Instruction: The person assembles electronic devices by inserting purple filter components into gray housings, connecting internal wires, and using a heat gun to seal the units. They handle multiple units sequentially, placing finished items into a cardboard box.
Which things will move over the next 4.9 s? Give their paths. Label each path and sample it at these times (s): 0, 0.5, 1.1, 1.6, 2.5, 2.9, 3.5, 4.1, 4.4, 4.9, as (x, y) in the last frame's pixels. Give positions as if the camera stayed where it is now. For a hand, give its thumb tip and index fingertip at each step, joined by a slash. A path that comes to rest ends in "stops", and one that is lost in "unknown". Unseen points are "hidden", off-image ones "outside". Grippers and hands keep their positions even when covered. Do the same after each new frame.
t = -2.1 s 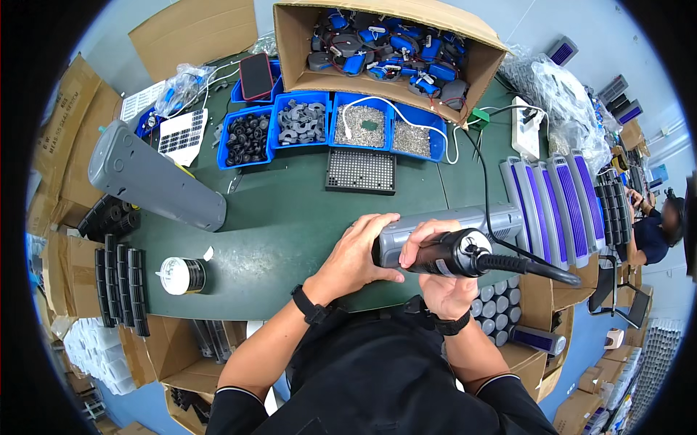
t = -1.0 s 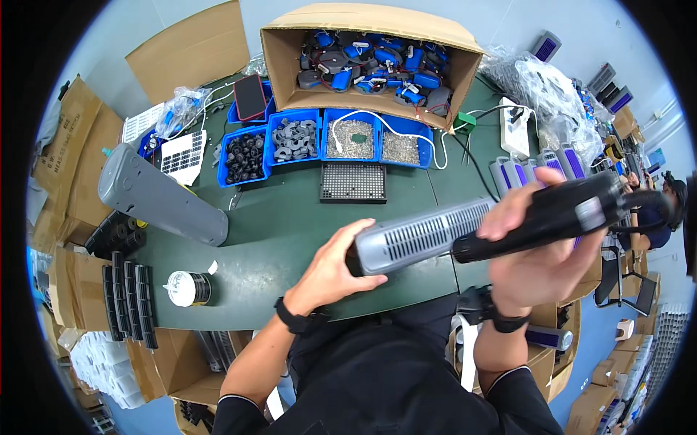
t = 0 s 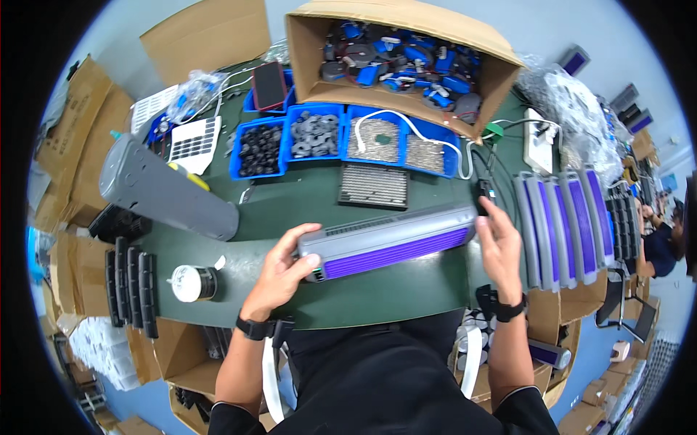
assembled gray and purple tower fan: (389, 241) (380, 260) (380, 260) (445, 330) (534, 354) (538, 350) (544, 351) (550, 351) stops
gray fan housing with rotor and wires: (167, 192) (167, 192) (167, 192) (167, 192) (167, 192) (167, 192) (167, 192) (299, 242) (374, 262) (391, 262)
gray cover with purple grille: (530, 231) (530, 231) (530, 231) (530, 231) (530, 231) (530, 231) (530, 231) (530, 231) (606, 214) (612, 196)
left hand: (319, 258)/(317, 227) (304, 268)/(309, 235) (303, 267)/(308, 236) (306, 284)/(338, 260) (371, 273)/(376, 264) (380, 279)/(384, 266) (134, 181)/(85, 184) (209, 233)/(196, 189) (324, 276)/(298, 221) (352, 283)/(312, 217)
right hand: (478, 223)/(481, 203) (450, 252)/(445, 222) (453, 249)/(448, 220) (515, 382)/(548, 308) (536, 360)/(554, 358) (550, 357)/(567, 356) (548, 278)/(566, 249) (530, 257)/(553, 240) (539, 253)/(552, 236) (537, 278)/(537, 255)

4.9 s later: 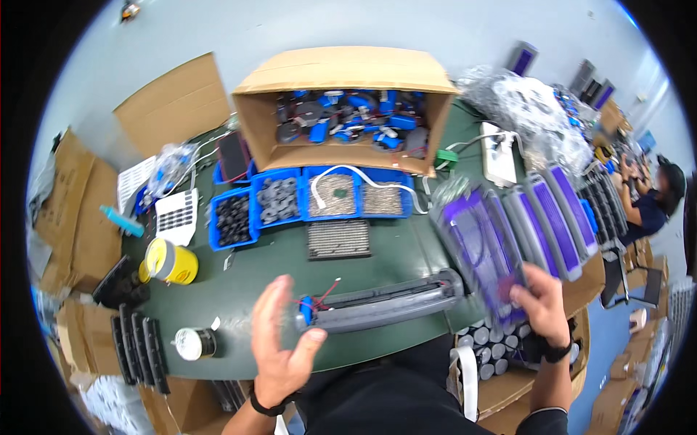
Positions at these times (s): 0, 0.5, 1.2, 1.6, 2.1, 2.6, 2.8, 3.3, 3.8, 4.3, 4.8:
gray cover with purple grille: (479, 252) (455, 317) (412, 240) (423, 251) (435, 292) (434, 334) (430, 335) (429, 338) (432, 328) (431, 333) (453, 320)
left hand: (326, 330)/(284, 278) (357, 322)/(377, 313) (296, 305)/(295, 294) (319, 312)/(320, 306) (333, 330)/(335, 330) (344, 340)/(344, 343) (345, 340)/(343, 343) (348, 339)/(345, 343) (336, 330)/(337, 327) (340, 333)/(332, 315) (326, 336)/(337, 327)
right hand: (512, 293)/(508, 272) (436, 358)/(422, 287) (391, 303)/(390, 231) (376, 321)/(392, 239) (365, 349)/(396, 256) (364, 375)/(399, 277) (359, 376)/(392, 281) (360, 376)/(391, 289) (360, 371)/(396, 280) (360, 374)/(396, 283) (374, 371)/(413, 272)

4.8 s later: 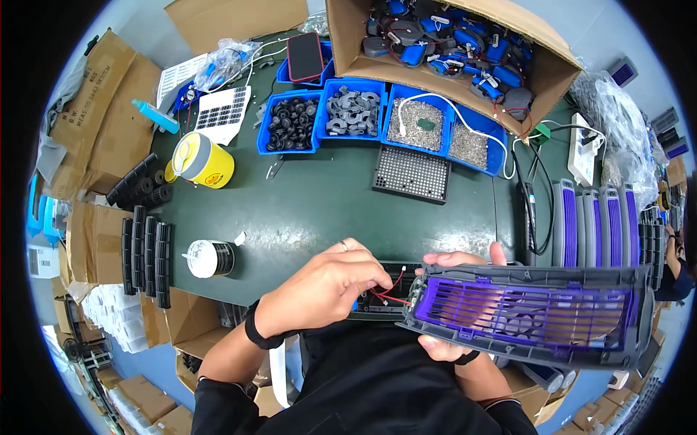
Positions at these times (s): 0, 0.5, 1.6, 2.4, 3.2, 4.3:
gray cover with purple grille: (528, 313) (527, 280) (524, 264) (505, 304) (501, 312) (497, 257)
left hand: (369, 285)/(386, 278) (375, 279)/(381, 273) (378, 279)/(384, 273) (393, 285)/(391, 280) (389, 287)/(383, 285) (367, 253)/(374, 252)
right hand: (420, 344)/(499, 241) (443, 335)/(486, 223) (434, 327)/(470, 216) (403, 326)/(461, 226) (391, 335)/(444, 231) (428, 314)/(454, 217)

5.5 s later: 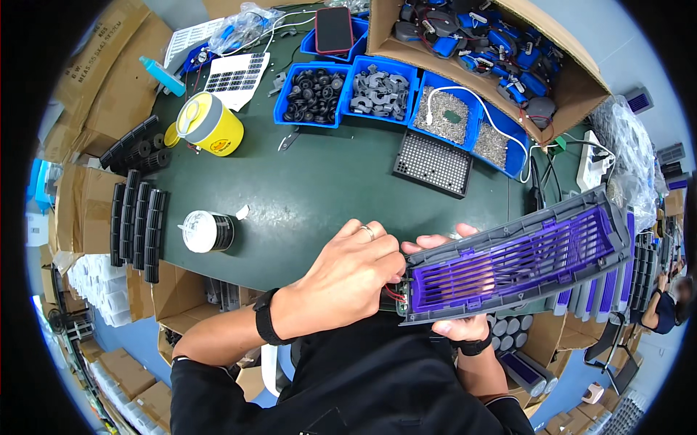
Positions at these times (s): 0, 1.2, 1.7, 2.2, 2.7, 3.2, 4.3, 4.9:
gray fan housing with rotor and wires: (390, 298) (390, 298) (436, 245) (428, 230) (416, 215) stops
gray cover with purple grille: (514, 264) (510, 312) (478, 341) (507, 211) (426, 267) (417, 242) (422, 244) (414, 245)
white charging cable: (491, 124) (491, 124) (491, 124) (491, 124) (491, 124) (484, 115) (513, 188) (508, 192)
left hand: (385, 275)/(393, 277) (400, 278)/(390, 269) (414, 335)/(464, 318) (436, 248)/(461, 195) (413, 282)/(424, 255) (431, 264)/(430, 230) (434, 263)/(431, 230) (438, 263)/(434, 232)
right hand: (437, 328)/(458, 221) (403, 342)/(456, 256) (447, 269)/(456, 227) (433, 240)/(449, 215) (423, 336)/(423, 293) (471, 161)/(443, 138) (502, 248)/(510, 243) (498, 250)/(507, 247)

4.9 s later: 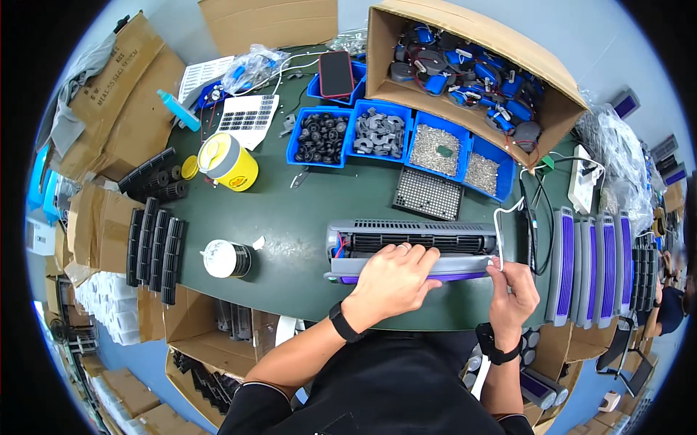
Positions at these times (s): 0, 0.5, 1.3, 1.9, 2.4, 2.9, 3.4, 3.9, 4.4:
gray cover with purple grille: (414, 269) (416, 268) (421, 268) (419, 294) (413, 294) (413, 294) (418, 299) (431, 307) (431, 307)
white charging cable: (498, 214) (502, 213) (475, 161) stops
left hand: (437, 284)/(432, 256) (438, 283)/(433, 255) (435, 285)/(431, 257) (428, 312)/(426, 286) (429, 311)/(427, 286) (431, 311)/(428, 285) (432, 318)/(431, 293) (449, 334)/(451, 298) (451, 335)/(455, 297)
right hand: (492, 268)/(499, 265) (491, 268)/(497, 262) (495, 240)/(506, 226) (478, 297)/(487, 289) (479, 297)/(487, 292) (475, 296)/(474, 285) (483, 304)/(480, 295) (511, 312)/(511, 301) (512, 317)/(513, 303)

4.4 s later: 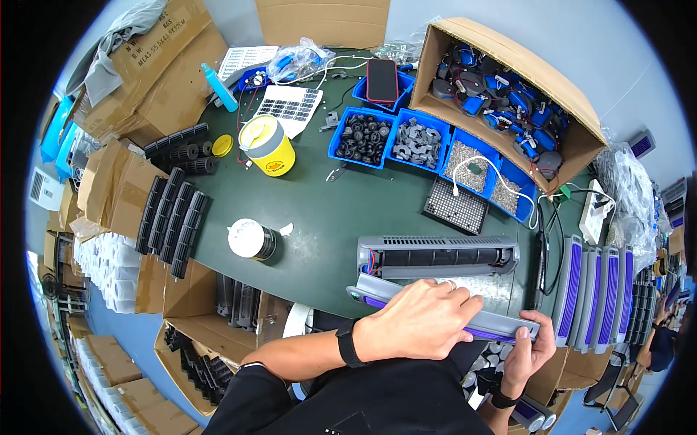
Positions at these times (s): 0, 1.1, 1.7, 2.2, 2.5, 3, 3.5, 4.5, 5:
gray fan housing with rotor and wires: (439, 257) (480, 284) (511, 318) (509, 326) (521, 313) (465, 331) (519, 310) (461, 295) (416, 264)
gray cover with purple grille: (449, 311) (561, 305) (619, 335) (622, 331) (636, 307) (631, 199) (638, 205) (551, 215) (493, 220)
left hand: (466, 338)/(474, 303) (497, 331)/(530, 235) (495, 356)/(545, 315) (505, 369)/(550, 312) (518, 356)/(550, 291) (389, 192)/(391, 189) (422, 218)/(422, 200) (439, 283)/(452, 170) (395, 319)/(395, 191)
right hand: (522, 328)/(523, 316) (493, 360)/(502, 330) (600, 376)/(599, 349) (620, 364)/(615, 333) (646, 324)/(638, 296) (649, 217)/(617, 196) (654, 223)/(629, 208) (489, 258)/(469, 162) (455, 282)/(468, 178)

